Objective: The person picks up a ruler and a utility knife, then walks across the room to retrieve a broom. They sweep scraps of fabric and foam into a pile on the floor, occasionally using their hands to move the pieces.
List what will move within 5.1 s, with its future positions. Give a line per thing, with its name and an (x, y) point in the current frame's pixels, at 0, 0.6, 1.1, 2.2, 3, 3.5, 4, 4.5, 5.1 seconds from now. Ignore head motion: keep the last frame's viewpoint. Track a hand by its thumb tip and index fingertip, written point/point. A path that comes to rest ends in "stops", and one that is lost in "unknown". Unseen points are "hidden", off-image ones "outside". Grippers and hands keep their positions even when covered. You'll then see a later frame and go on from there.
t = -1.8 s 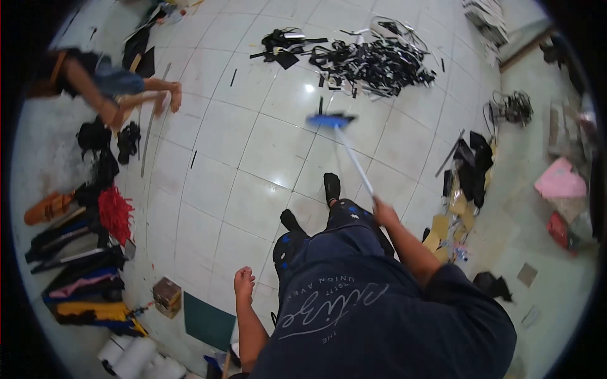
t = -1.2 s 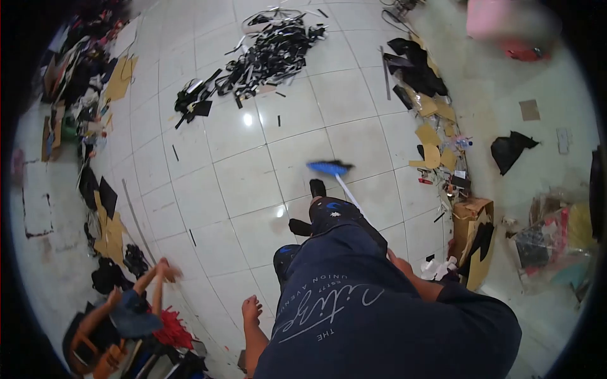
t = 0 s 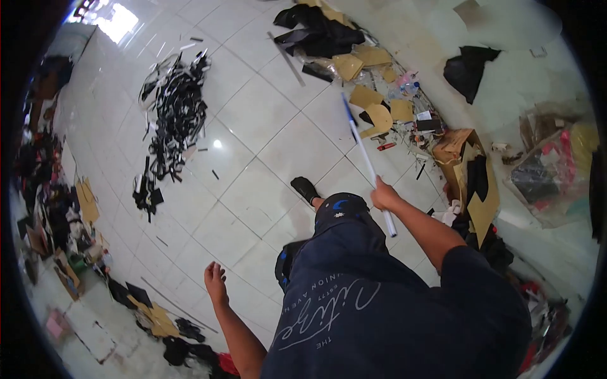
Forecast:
blue broom with white handle: (365, 158) (359, 184) (329, 176) (232, 269) (174, 332) (231, 373) (176, 342) (178, 364) (144, 336)
thin black scrap strip: (214, 294) (214, 294) (214, 294) (214, 294) (214, 294) (214, 294) (161, 341) (161, 243) (161, 243)
left hand: (217, 266)/(217, 264) (253, 285)/(253, 285) (237, 272)/(237, 271) (304, 353)/(307, 350) (265, 370)/(266, 367) outside/(280, 378) (254, 378)/(257, 376) outside (219, 377)/(221, 375)
right hand: (377, 194)/(381, 177) (366, 212)/(368, 197) (361, 212)/(354, 201) (264, 275)/(266, 274) (185, 336)/(186, 332) (229, 370)/(231, 368) (183, 346)/(181, 341) (180, 363)/(182, 362) (151, 342)/(150, 338)

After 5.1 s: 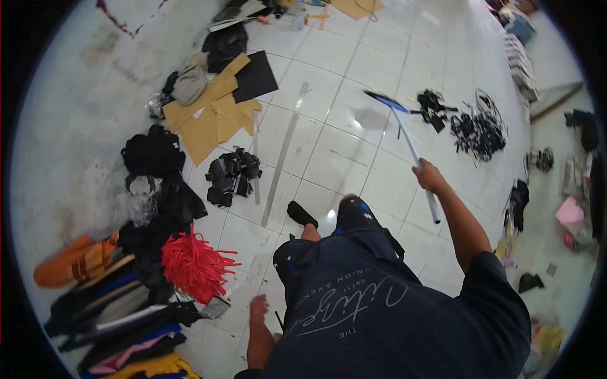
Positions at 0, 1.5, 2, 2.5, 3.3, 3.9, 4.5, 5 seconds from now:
blue broom with white handle: (412, 147) (370, 72) (414, 112) (469, 108) (457, 100) (487, 95) (483, 134) (523, 123)
large pile of black and white scraps: (478, 133) (478, 133) (478, 133) (478, 133) (478, 133) (478, 133) (478, 133) (528, 112)
small pile of black scraps: (432, 108) (432, 108) (432, 108) (451, 96) (493, 75) (502, 65) (468, 99) (468, 99)
left hand: (261, 295)/(265, 294) (245, 76)/(245, 79) (268, 52)/(265, 55) (355, 25)/(348, 26) (408, 41)/(401, 42) (363, 42)/(358, 45) (430, 25)/(425, 26) (472, 76)/(465, 77)
right hand: (415, 169)/(419, 166) (379, 87)/(378, 86) (395, 138)/(401, 140) (462, 121)/(463, 122) (459, 121)/(456, 122) (480, 108)/(482, 111) (479, 148)/(479, 149) (519, 136)/(519, 137)

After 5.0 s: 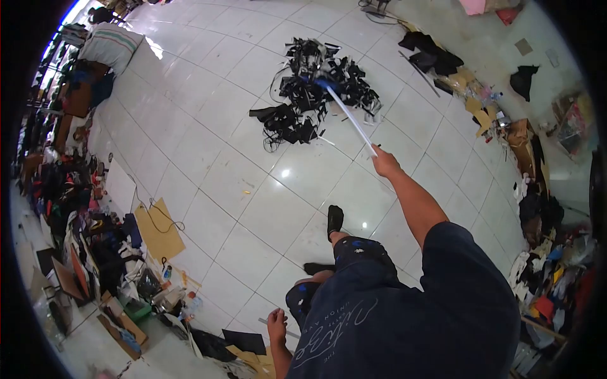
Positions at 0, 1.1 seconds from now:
blue broom with white handle: (350, 117) (387, 75)
large pile of black and white scraps: (327, 83) (342, 48)
left hand: (280, 311)/(280, 310) (356, 263)/(354, 267)
right hand: (375, 159)/(375, 150) (414, 97)/(410, 92)

